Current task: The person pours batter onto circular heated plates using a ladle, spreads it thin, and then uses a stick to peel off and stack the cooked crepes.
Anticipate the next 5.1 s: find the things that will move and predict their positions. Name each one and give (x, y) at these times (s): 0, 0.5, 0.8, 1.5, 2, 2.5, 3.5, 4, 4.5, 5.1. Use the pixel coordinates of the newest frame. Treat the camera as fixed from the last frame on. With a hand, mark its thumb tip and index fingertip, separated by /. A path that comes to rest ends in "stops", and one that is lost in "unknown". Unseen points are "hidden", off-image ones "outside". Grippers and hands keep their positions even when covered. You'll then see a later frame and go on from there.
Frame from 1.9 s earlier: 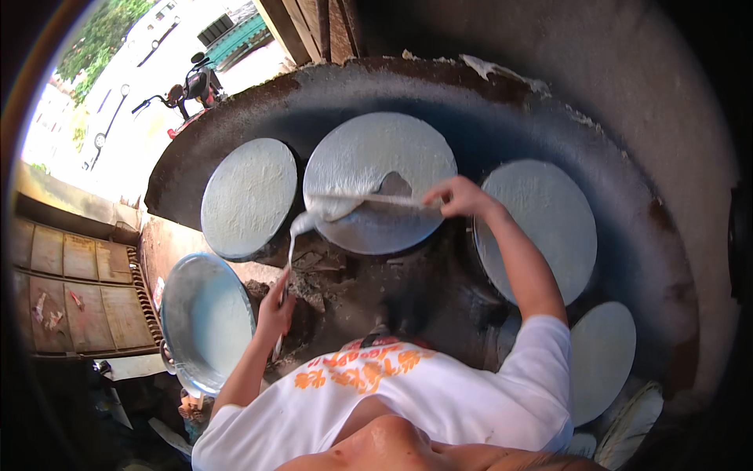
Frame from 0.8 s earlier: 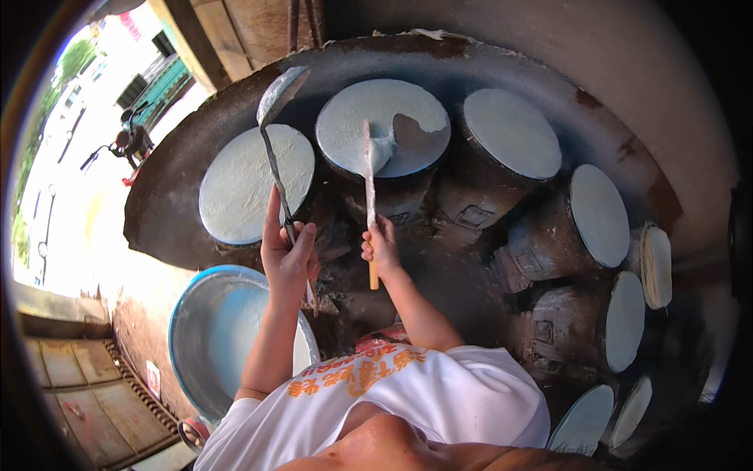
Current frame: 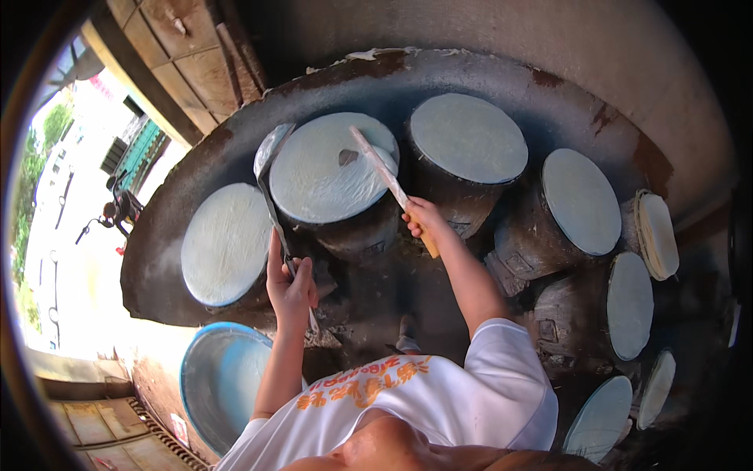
metal ladle: (271, 210) (334, 162) (341, 150) (320, 159) (322, 199) hidden hidden hidden hidden hidden
wooden spreading stick: (393, 186) (385, 150) (399, 166) (372, 176) (352, 190) (301, 382) hidden hidden hidden hidden
thin round crepe: (598, 419) (598, 419) (598, 419) (598, 419) (598, 419) (598, 419) (603, 420) (613, 418) (628, 416) (691, 366)
left hand: (307, 262)/(275, 230) (356, 212)/(329, 183) (354, 189)/(336, 165) (316, 159)/(310, 171) (318, 202)/(320, 219) (223, 348)/(229, 355) (563, 368)/(566, 362) (617, 367)/(620, 359) (640, 381)/(638, 378) (707, 335)/(707, 333)
right hand: (405, 201)/(400, 197) (404, 175)/(401, 169) (410, 185)/(408, 176) (410, 189)/(405, 180) (386, 215)/(385, 204) (319, 385)/(306, 381) (602, 443)/(607, 446) (612, 448)/(610, 452) (619, 456)/(619, 459) (685, 412)/(684, 412)

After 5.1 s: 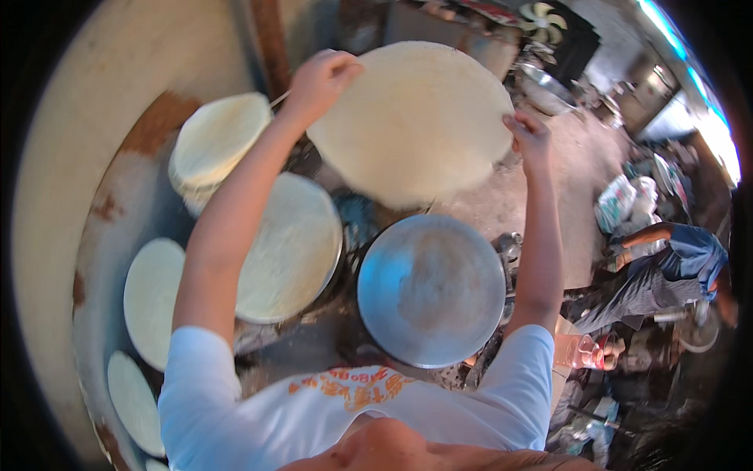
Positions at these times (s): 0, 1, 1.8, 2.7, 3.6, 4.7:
thin round crepe: (409, 121) (424, 135) (424, 135) hidden hidden hidden
thin round crepe: (286, 247) (274, 249) (222, 244) (433, 135) hidden hidden
left hand: (357, 80)/(355, 77) (229, 208)/(230, 200) (175, 231)/(171, 231) (385, 144)/(385, 143) outside outside
right hand: (505, 124)/(504, 124) (317, 221)/(324, 199) (316, 236)/(319, 234) (482, 160)/(476, 160) outside outside

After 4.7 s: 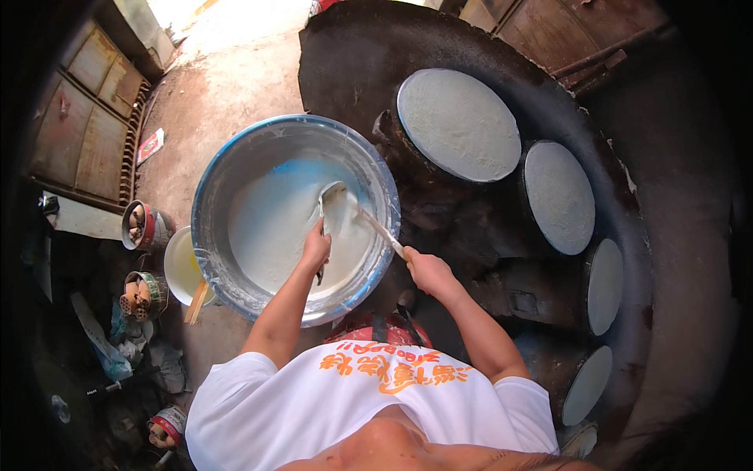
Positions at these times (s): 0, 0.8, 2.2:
metal ladle: (322, 224) (353, 231) outside
wooden spreading stick: (386, 235) (383, 287) outside
left hand: (329, 235)/(325, 218) (349, 231)/(341, 246) outside
right hand: (407, 265)/(408, 260) (386, 317)/(382, 296) outside

